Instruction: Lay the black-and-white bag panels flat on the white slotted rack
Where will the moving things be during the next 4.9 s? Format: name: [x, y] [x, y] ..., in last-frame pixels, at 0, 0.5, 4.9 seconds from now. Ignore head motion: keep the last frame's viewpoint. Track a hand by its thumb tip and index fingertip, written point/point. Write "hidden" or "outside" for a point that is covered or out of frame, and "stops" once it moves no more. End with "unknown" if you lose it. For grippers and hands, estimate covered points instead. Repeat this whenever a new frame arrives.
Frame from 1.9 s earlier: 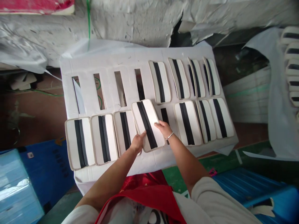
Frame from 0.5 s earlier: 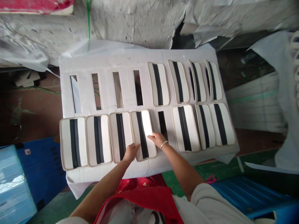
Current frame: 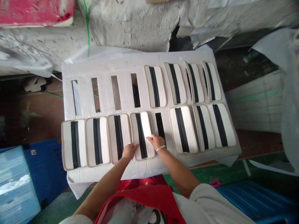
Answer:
left hand: [138, 144]/[135, 151] [136, 140]/[136, 131] unknown
right hand: [146, 138]/[152, 140] [147, 136]/[152, 140] outside

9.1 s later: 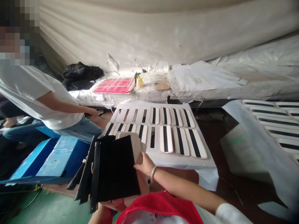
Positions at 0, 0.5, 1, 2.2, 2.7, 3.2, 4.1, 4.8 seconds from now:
stack of black-and-white bag panels: [114, 169] [120, 142] [113, 139] [118, 138] stops
white bag panel with black stripe: hidden hidden [118, 133] [158, 131] [149, 132] [149, 131] [153, 136] [153, 137]
right hand: [134, 168]/[141, 153] [127, 138]/[133, 136] [122, 134]/[122, 135] [159, 128]/[157, 129] [147, 133]/[150, 131] [150, 130]/[152, 130] [157, 135]/[159, 135] [157, 135]/[159, 136]

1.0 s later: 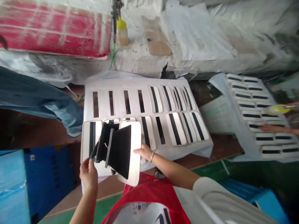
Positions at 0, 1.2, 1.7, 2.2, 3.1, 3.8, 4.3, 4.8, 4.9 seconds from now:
stack of black-and-white bag panels: [107, 149] [115, 145] stops
white bag panel with black stripe: [127, 152] [179, 126] [169, 127] [166, 125] [166, 128] [167, 128] [165, 128] stops
left hand: [98, 158]/[96, 156] [171, 132]/[166, 131] [163, 126]/[162, 127] [159, 122]/[158, 125] [158, 133]/[157, 136] [158, 133]/[157, 137] [157, 133]/[156, 137] [159, 136]/[156, 137] [160, 138]/[158, 138]
right hand: [134, 152]/[134, 153] [179, 127]/[176, 127] [162, 134]/[163, 128] [162, 127]/[162, 125] [166, 128]/[169, 128] [166, 128]/[169, 129] [163, 128]/[166, 128] [160, 130]/[159, 125] [161, 132]/[159, 127]

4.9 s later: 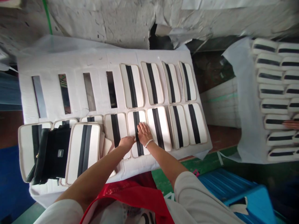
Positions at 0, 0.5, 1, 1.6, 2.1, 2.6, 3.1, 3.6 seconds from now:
white bag panel with black stripe: [138, 133] [138, 133] [139, 133] [139, 132] [129, 133] stops
white bag panel with black stripe: [85, 152] [85, 152] [85, 152] [85, 152] [84, 154] [75, 142] [107, 82] [109, 84]
left hand: [136, 142]/[134, 142] [131, 151]/[131, 151] [132, 151]/[132, 155] [137, 155]/[142, 148] [70, 150]/[70, 147] [54, 138]/[67, 140] [88, 101]/[98, 98] [103, 94]/[111, 96]
right hand: [138, 134]/[137, 127] [145, 152]/[145, 144] [148, 146]/[151, 150] [146, 149]/[144, 148] [94, 156]/[98, 153] [77, 151]/[82, 139] [111, 91]/[118, 97] [107, 80]/[113, 83]

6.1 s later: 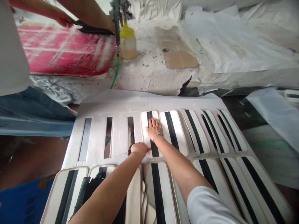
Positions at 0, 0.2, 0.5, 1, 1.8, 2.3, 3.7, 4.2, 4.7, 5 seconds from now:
white bag panel with black stripe: hidden hidden [105, 219] [102, 222] [97, 216] [127, 136] [129, 134] stops
right hand: [146, 128]/[149, 120] [146, 129]/[149, 122] [145, 131]/[145, 123] [134, 192]/[139, 177] [100, 212]/[107, 187] [134, 131]/[135, 137] [135, 133]/[140, 137] [136, 129]/[140, 124] [121, 125]/[123, 117] unknown

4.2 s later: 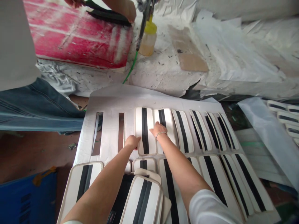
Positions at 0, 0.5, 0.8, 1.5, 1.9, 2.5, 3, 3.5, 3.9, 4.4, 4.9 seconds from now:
left hand: [140, 138]/[138, 143] [138, 137]/[135, 143] [139, 137]/[136, 143] [142, 148]/[140, 138] [142, 150]/[140, 138] [142, 153]/[140, 141] [139, 148]/[137, 139] [147, 139]/[147, 129] [143, 139]/[146, 135] [151, 137]/[149, 144] [136, 142]/[135, 146]
right hand: [149, 127]/[153, 122] [134, 121]/[136, 114] unknown

